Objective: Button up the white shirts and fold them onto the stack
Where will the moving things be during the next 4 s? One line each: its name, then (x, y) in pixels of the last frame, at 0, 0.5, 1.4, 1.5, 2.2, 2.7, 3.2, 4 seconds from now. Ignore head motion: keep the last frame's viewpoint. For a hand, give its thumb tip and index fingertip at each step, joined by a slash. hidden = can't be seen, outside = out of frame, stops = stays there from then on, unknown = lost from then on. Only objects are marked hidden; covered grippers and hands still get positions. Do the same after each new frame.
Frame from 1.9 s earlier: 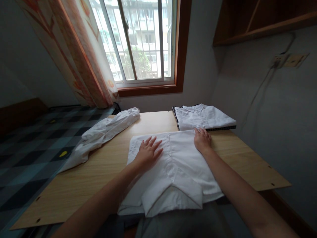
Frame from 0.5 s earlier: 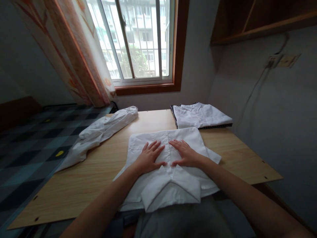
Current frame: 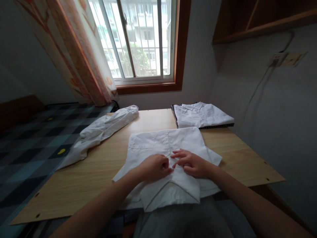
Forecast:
left hand: (170, 169)/(165, 171) (172, 169)/(168, 173) (171, 170)/(169, 173) (171, 169)/(170, 173) (173, 168)/(174, 154) (167, 156)/(167, 146) (147, 140)/(146, 135) (157, 155)/(158, 145)
right hand: (186, 168)/(173, 169) (179, 170)/(172, 167) (178, 172)/(173, 172) (178, 170)/(175, 170) (179, 155)/(174, 154) (164, 143)/(162, 136) (166, 141)/(165, 135) (187, 139)/(188, 133)

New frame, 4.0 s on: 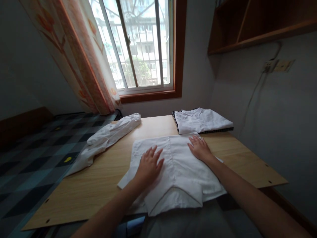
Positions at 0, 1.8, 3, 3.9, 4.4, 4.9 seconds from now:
white button-up shirt: (172, 172) (161, 183) (170, 165) (160, 170) stops
left hand: (160, 160)/(161, 150) (152, 169)/(151, 157) (148, 162)/(148, 153) (130, 152)/(125, 157) (129, 148)/(126, 151) (132, 148)/(131, 152)

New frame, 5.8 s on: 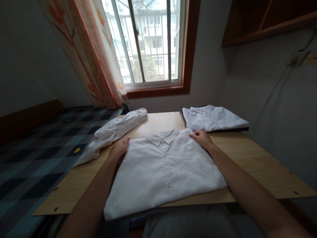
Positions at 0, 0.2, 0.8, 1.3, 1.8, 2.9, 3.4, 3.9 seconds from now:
left hand: (131, 138)/(129, 148) (133, 139)/(131, 146) (131, 139)/(130, 140) (133, 139)/(131, 145) (132, 141)/(130, 145) (141, 148)/(139, 142) (141, 148)/(138, 142) (157, 159)/(159, 150)
right hand: (189, 134)/(194, 139) (190, 132)/(193, 139) (191, 133)/(191, 135) (192, 132)/(193, 136) (192, 132)/(193, 135) (178, 142)/(179, 135) (178, 143)/(178, 136) (165, 157)/(163, 148)

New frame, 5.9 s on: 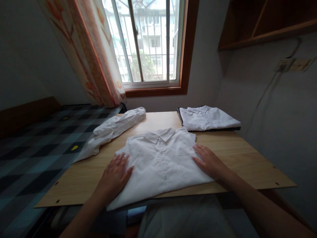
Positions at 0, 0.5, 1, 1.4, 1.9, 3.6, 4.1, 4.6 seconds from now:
white button-up shirt: (163, 164) (163, 164) (163, 164) (163, 164) (163, 163) (163, 168) (175, 176) (196, 170)
left hand: (130, 167)/(128, 156) (127, 157)/(122, 155) (126, 157)/(124, 153) (117, 156)/(119, 155) (117, 157)/(116, 157) (133, 161)/(132, 157) (133, 175)/(135, 165) unknown
right hand: (194, 156)/(192, 147) (189, 142)/(192, 141) (192, 136)/(192, 133) (192, 134)/(190, 131) (190, 133)/(191, 140) (187, 141)/(185, 138) (208, 158)/(203, 144) (245, 152)/(235, 142)

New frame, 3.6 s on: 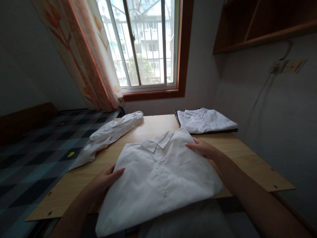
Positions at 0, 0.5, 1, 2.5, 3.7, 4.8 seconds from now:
white button-up shirt: (160, 175) (172, 183) (194, 176) (206, 118) stops
left hand: (129, 168)/(129, 164) (129, 183)/(132, 172) unknown
right hand: (184, 146)/(183, 142) (206, 162)/(201, 148) (242, 156)/(232, 145) (199, 119)/(201, 117) unknown

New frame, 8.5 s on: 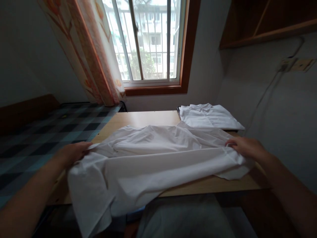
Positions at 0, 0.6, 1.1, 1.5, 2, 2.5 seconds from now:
white button-up shirt: (156, 161) (156, 166) (156, 171) (160, 177) (161, 175) (157, 182)
left hand: (86, 152)/(92, 148) (141, 165)/(148, 155) (148, 172)/(154, 170) (158, 214)/(167, 218) (160, 133)/(162, 127) (153, 148)/(155, 144)
right hand: (232, 145)/(226, 146) (190, 198)/(193, 187) (211, 178)/(201, 179) (217, 219)/(216, 229) (179, 137)/(178, 133) (181, 137)/(181, 133)

